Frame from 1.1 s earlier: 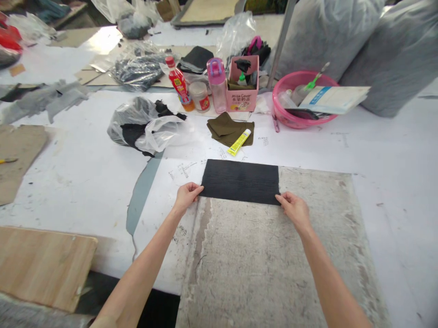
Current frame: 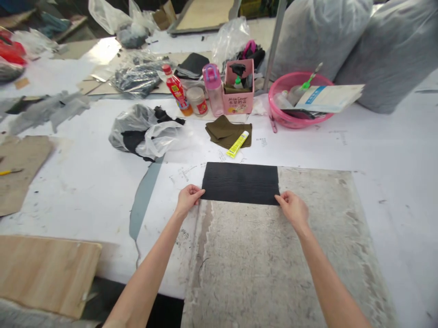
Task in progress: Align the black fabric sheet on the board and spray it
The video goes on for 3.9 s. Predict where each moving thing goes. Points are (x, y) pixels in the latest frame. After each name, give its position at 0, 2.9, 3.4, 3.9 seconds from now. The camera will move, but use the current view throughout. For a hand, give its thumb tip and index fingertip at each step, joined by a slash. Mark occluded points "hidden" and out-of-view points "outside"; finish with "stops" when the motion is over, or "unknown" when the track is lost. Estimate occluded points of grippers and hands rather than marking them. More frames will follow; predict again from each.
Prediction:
right hand: (277, 196)/(281, 202) outside unknown

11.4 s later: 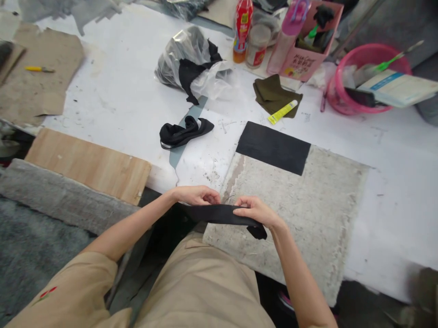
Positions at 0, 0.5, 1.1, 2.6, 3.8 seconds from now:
stack of black fabric strips: (220, 214) (227, 212) (230, 213) (237, 209) (234, 209)
left hand: (216, 211)/(220, 210) (217, 205)/(223, 207) (207, 211)/(211, 208) (210, 201)/(211, 196) (204, 204)/(207, 197)
right hand: (233, 212)/(237, 212) (235, 210)/(239, 209) (244, 213)/(246, 212) (265, 217)/(264, 210) (264, 213)/(269, 214)

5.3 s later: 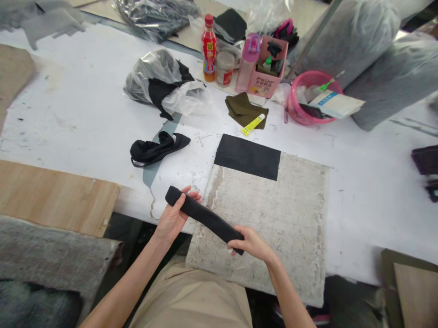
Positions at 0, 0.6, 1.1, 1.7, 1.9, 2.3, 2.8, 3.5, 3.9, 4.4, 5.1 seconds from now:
stack of black fabric strips: (205, 217) (225, 221) stops
black fabric strip: hidden hidden hidden hidden hidden (228, 211) (242, 184) (245, 170) stops
left hand: (185, 195)/(188, 189) (203, 206)/(200, 201) (202, 207)/(197, 197) (197, 205)/(194, 210) (198, 203)/(196, 208) (201, 195)/(198, 200) (212, 173)/(208, 176) (219, 161)/(214, 165) stops
right hand: (229, 245)/(232, 243) (253, 227)/(257, 232) (255, 225)/(254, 226) (258, 225)/(259, 230) (258, 224)/(259, 231) (262, 225)/(259, 225) (278, 189)/(277, 196) (280, 176)/(277, 183) stops

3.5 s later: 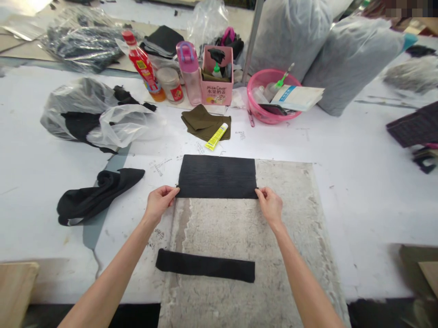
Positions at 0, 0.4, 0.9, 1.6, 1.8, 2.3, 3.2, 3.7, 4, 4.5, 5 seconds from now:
black fabric strip: hidden hidden hidden hidden hidden hidden hidden hidden (200, 254) (217, 202) (217, 194)
left hand: (180, 189)/(177, 194) (181, 188)/(178, 193) (181, 186)/(178, 191) (182, 187)/(178, 192) (182, 187)/(178, 192) (181, 186)/(175, 188) (172, 262)/(169, 258) (167, 260)/(164, 262) (168, 250)/(169, 246) (177, 198)/(172, 204) (182, 188)/(176, 194)
right hand: (258, 188)/(258, 196) (259, 187)/(259, 194) (258, 186)/(258, 194) (257, 186)/(257, 194) (257, 187)/(257, 194) (259, 187)/(260, 188) (212, 264)/(214, 261) (202, 272)/(204, 255) (225, 254)/(226, 257) (254, 199)/(257, 205) (253, 190)/(258, 201)

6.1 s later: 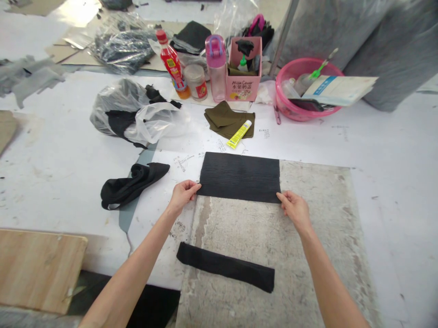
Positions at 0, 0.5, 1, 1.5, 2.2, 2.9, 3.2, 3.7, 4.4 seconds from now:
black fabric strip: hidden hidden hidden hidden hidden (215, 263) (223, 271) (230, 224) (238, 194)
left hand: (202, 184)/(197, 190) (202, 184)/(197, 190) (203, 185)/(198, 189) (195, 193)/(192, 193) (185, 253)/(186, 249) (182, 252)/(181, 254) (192, 266)/(188, 268) (195, 216)/(191, 216) (206, 186)/(198, 190)
right hand: (278, 193)/(281, 203) (278, 192)/(281, 203) (277, 193)/(281, 203) (281, 197)/(284, 192) (220, 270)/(217, 258) (221, 269)/(223, 257) (200, 283)/(200, 271) (272, 230)/(274, 234) (278, 197)/(282, 207)

